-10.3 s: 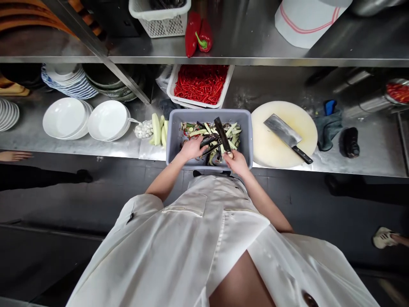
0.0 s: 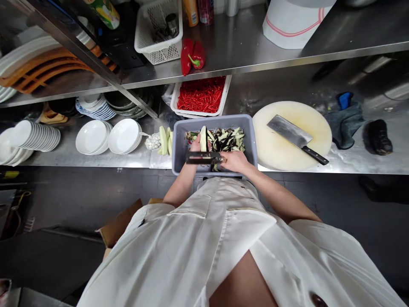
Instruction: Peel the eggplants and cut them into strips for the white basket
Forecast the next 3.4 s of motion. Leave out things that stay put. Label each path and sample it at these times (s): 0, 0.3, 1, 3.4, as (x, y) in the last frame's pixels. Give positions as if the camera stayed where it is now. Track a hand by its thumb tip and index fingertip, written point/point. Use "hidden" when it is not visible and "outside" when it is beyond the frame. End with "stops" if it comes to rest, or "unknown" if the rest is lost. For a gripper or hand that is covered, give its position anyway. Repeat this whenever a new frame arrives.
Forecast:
eggplant: hidden hidden (197, 142) (279, 134)
long dark peeling knife: (206, 158) (216, 144) (218, 134) hidden
right hand: (221, 160)/(223, 158) (229, 151)/(230, 150) (222, 148)/(226, 150) unknown

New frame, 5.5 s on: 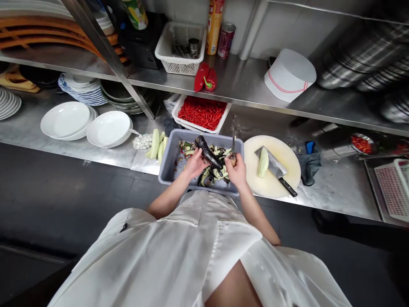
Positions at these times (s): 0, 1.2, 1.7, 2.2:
eggplant: (208, 153) (206, 152) (205, 156) (204, 161)
long dark peeling knife: (233, 140) (209, 156) (198, 168) (227, 149)
right hand: (225, 158)/(229, 159) (219, 170)/(221, 167) (218, 172)/(216, 168) (228, 162)/(230, 162)

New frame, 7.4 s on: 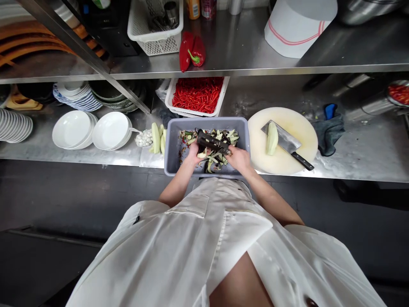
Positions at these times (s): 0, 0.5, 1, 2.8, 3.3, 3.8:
long dark peeling knife: (215, 143) (203, 155) (216, 139) (227, 132) (198, 156) (208, 149)
right hand: (226, 154)/(226, 152) (223, 156)/(221, 153) (228, 149)/(228, 148) (228, 146)/(230, 148) (213, 161)/(214, 158) (222, 153)/(221, 150)

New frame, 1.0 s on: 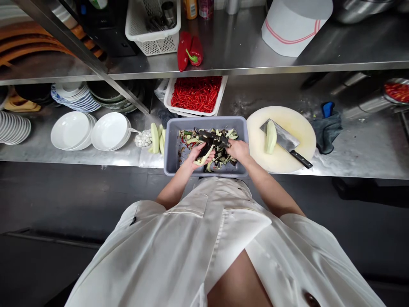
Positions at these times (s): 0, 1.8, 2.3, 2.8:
long dark peeling knife: (215, 139) (226, 132) (197, 156) (207, 149)
right hand: (227, 149)/(227, 147) (227, 146)/(229, 148) (212, 161)/(213, 157) (222, 152)/(221, 150)

